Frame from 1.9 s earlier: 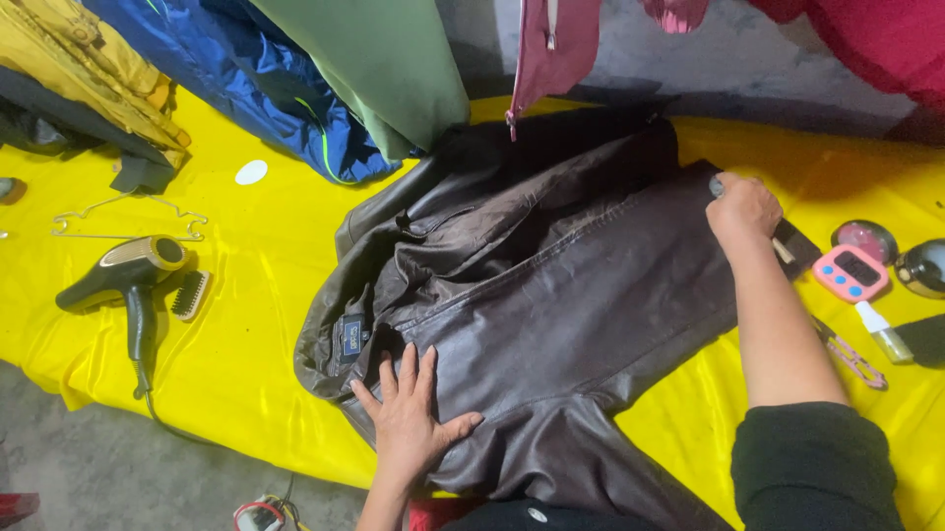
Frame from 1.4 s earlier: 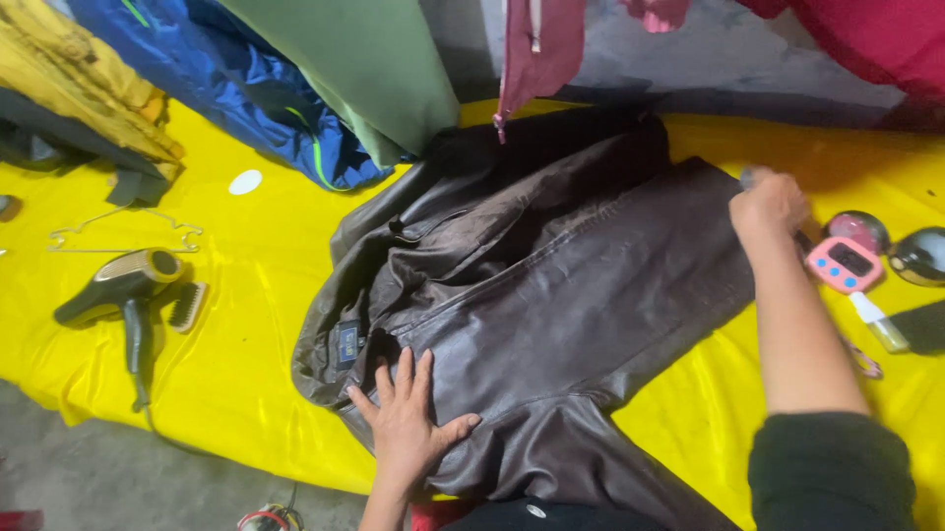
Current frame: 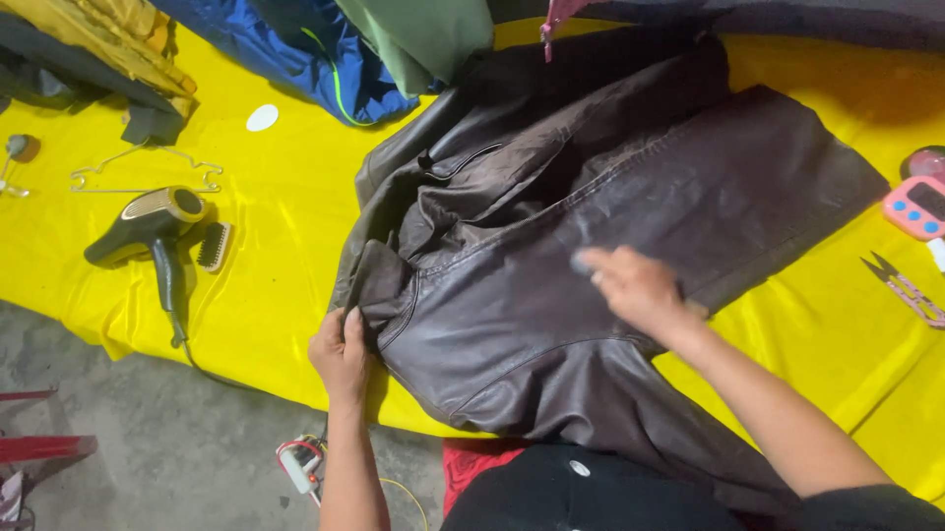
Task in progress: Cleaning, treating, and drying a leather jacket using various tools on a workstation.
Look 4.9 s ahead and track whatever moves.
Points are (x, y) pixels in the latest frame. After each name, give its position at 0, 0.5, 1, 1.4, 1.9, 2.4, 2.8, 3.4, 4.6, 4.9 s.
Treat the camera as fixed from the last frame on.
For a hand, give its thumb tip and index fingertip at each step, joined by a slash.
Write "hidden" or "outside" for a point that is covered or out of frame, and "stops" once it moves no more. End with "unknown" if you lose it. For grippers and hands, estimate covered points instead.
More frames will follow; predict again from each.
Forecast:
dark brown leather jacket: (576, 236) (574, 221) (562, 223) (563, 223) (556, 219) (562, 221) (568, 233) (553, 239) (597, 226) (603, 230)
long wooden-handled applicator brush: (638, 286) (583, 261) (522, 261) (482, 292) (504, 308) (580, 349) (601, 336) outside hidden hidden
left hand: (353, 310)/(361, 312) (350, 310)/(352, 312) (344, 313)/(348, 311) (349, 309)/(351, 305) (352, 306)/(354, 299) (351, 305)/(352, 300) (351, 306)/(352, 302) (346, 310)/(341, 307) (457, 388)/(461, 380) (510, 372)/(497, 365)
right hand: (598, 277)/(581, 260) (538, 252)/(522, 237) (488, 266)/(450, 248) (444, 294)/(404, 281) (456, 326)/(430, 316) (529, 367)/(502, 356) (556, 342)/(535, 325) outside (675, 321)/(697, 300) (558, 387)/(514, 346)

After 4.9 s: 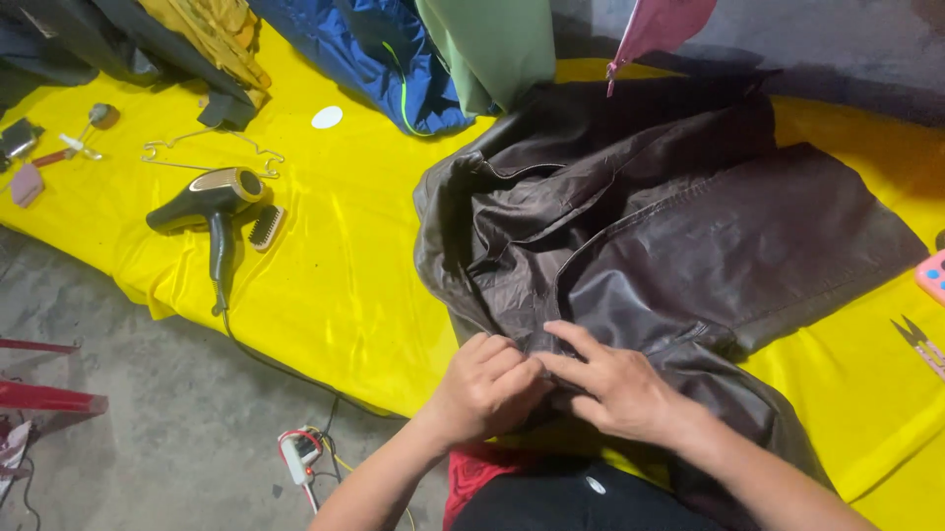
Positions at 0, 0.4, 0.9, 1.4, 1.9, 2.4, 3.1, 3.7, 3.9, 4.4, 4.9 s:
dark brown leather jacket: (642, 258) (644, 269) (633, 281) (610, 200) (568, 233) (579, 248) (646, 223) (692, 191) (652, 183) (585, 248) (580, 201)
left hand: (544, 374)/(532, 367) (466, 215)/(433, 194) (464, 198)/(470, 215) (377, 143)/(415, 143) (365, 281)/(392, 264) (422, 323)/(441, 306) (546, 395)/(586, 411) (497, 351)/(515, 361) (468, 317)/(482, 326) (366, 253)/(421, 266) (448, 265)/(427, 246)
right hand: (580, 403)/(543, 356) (529, 473)/(541, 461) (734, 480)/(750, 438) (856, 38)/(856, 23) (789, 210)/(809, 174) (605, 358)/(644, 358) outside/(859, 138) outside (940, 267)/(899, 239) (759, 234)/(776, 209) (693, 119)/(721, 85)

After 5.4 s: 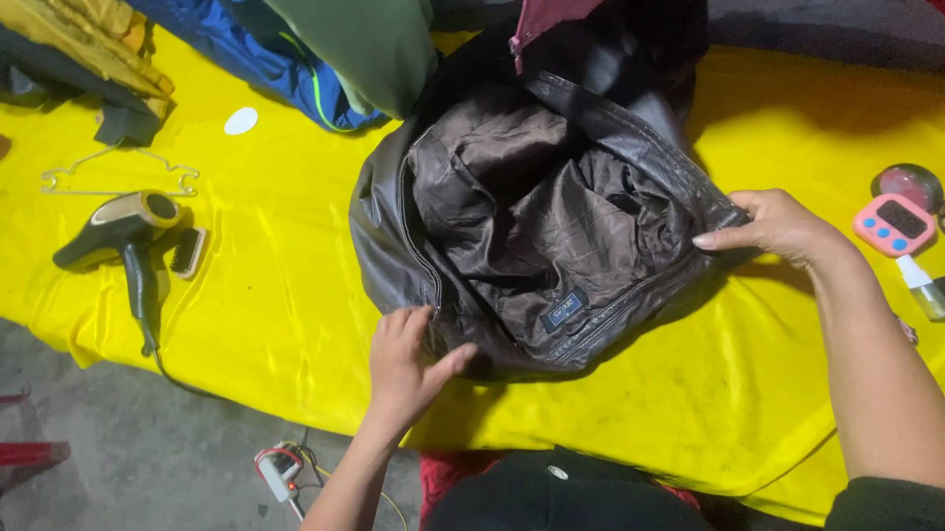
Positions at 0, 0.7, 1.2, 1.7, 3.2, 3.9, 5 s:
dark brown leather jacket: (539, 207) (551, 235) (560, 217) (559, 206) (548, 201) (552, 216) (546, 212)
left hand: (472, 349)/(434, 317) (446, 382)/(409, 389) (539, 352)/(537, 304) (553, 349)/(532, 287) (561, 358)/(530, 282) (462, 328)/(451, 306) (466, 355)/(451, 364)
right hand: (700, 240)/(698, 222) (708, 237)/(731, 193) (553, 248)/(555, 235) (562, 254)/(565, 219) (671, 221)/(738, 189) (643, 257)/(689, 210) (619, 323)/(607, 292)

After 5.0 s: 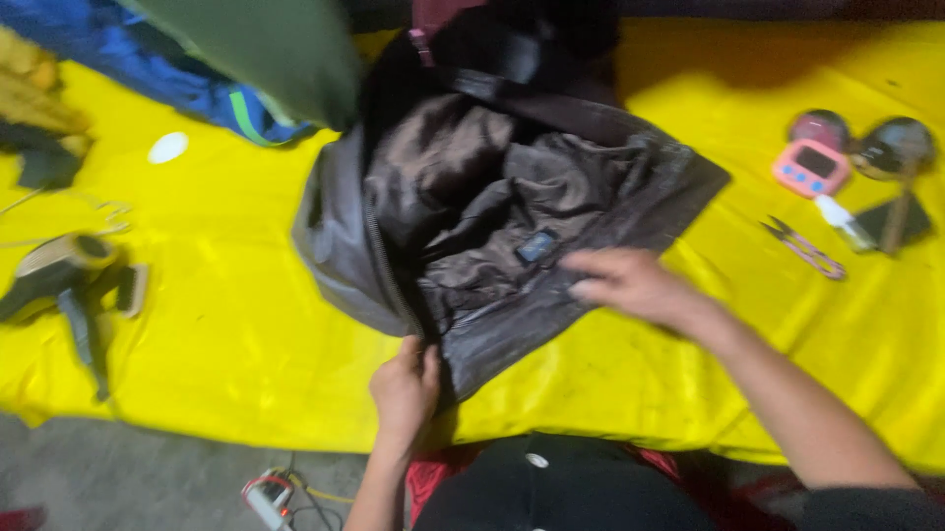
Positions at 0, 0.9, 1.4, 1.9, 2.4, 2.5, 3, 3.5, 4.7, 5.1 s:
dark brown leather jacket: (495, 199) (511, 185) stops
black and gold hair dryer: (59, 277) (37, 270) outside (210, 339) (328, 364) (324, 366) (274, 436) (366, 363) (129, 514) (148, 516)
left hand: (435, 351)/(422, 362) (103, 311)/(75, 320) (60, 307)/(58, 327) (257, 433)/(272, 422) (347, 425)/(359, 400) (339, 433)/(344, 406) (274, 496)/(294, 469) (396, 393)/(407, 349) (273, 522)/(282, 503) (368, 474)/(381, 437)
right hand: (576, 297)/(563, 270) (479, 409)/(461, 354) (470, 405)/(457, 351) (484, 387)/(478, 339) (461, 367)/(488, 352) (478, 338)/(493, 314) (451, 365)/(433, 313) (612, 232)/(624, 182) (469, 353)/(452, 301) (534, 172)/(548, 129)

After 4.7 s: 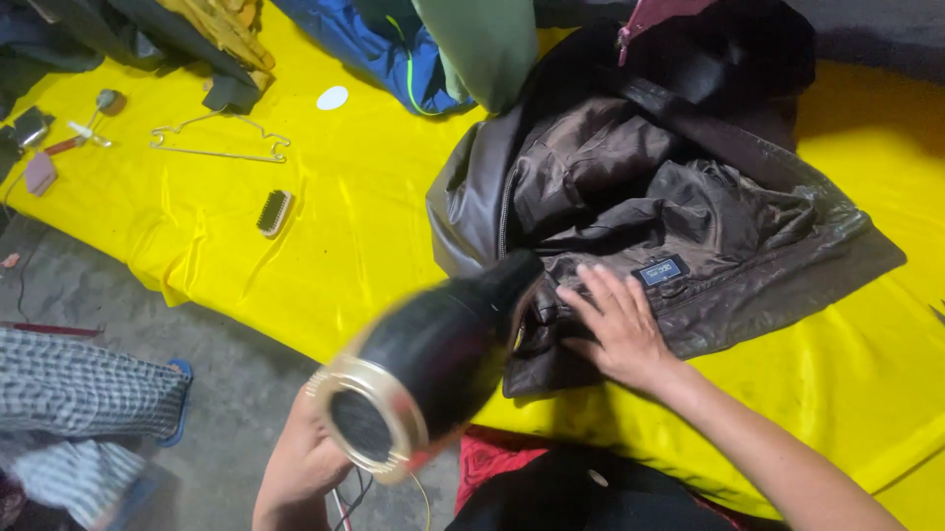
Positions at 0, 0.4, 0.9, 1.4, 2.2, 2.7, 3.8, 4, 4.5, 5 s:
black and gold hair dryer: (428, 369) (547, 345) (470, 372) (496, 338) (492, 340) (459, 341) (324, 262) (219, 185) (235, 156) (260, 166)
left hand: (402, 438)/(407, 425) (501, 421)/(509, 394) (440, 438)/(454, 396) (483, 399)/(481, 378) (460, 385)/(464, 373) (435, 417)/(438, 403) (306, 324)/(317, 331) (231, 246)/(222, 246) (252, 188)/(237, 204) (274, 192)/(254, 205)
right hand: (565, 349)/(560, 296) (671, 191)/(701, 152) (618, 312)/(610, 272) (591, 347)/(594, 337) (622, 293)/(627, 249) (650, 275)/(662, 230) (651, 297)/(654, 262) stops

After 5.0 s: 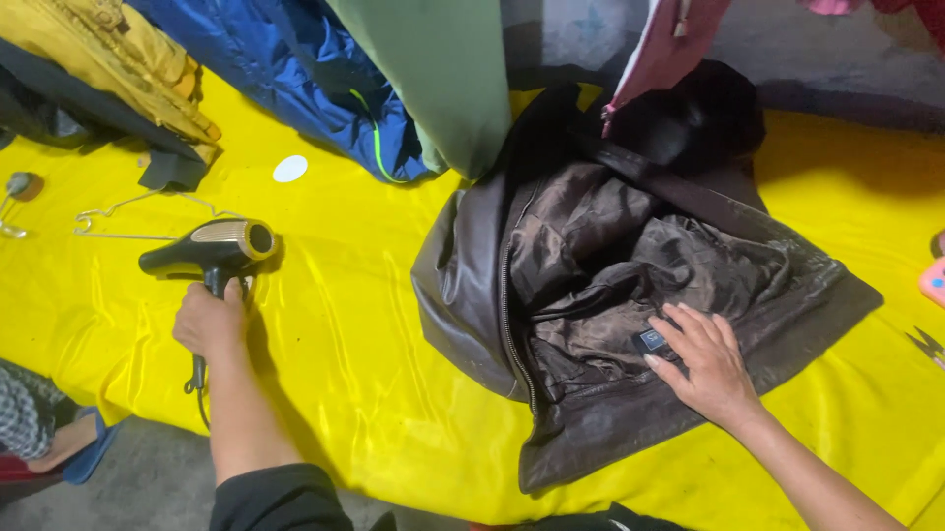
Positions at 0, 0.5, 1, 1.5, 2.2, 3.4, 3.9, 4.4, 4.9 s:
left hand: (232, 281)/(209, 298) (504, 398)/(481, 389) (544, 416)/(526, 439) (541, 415)/(531, 418) (535, 416)/(529, 415) (539, 420)/(528, 417) (541, 415)/(524, 430) (534, 418)/(526, 419) (532, 415)/(528, 410)
right hand: (650, 361)/(650, 322) (654, 360)/(658, 316) (716, 291)/(746, 253) (685, 352)/(724, 298) (684, 353)/(722, 299) outside/(556, 465) (874, 331)/(866, 300) outside unknown

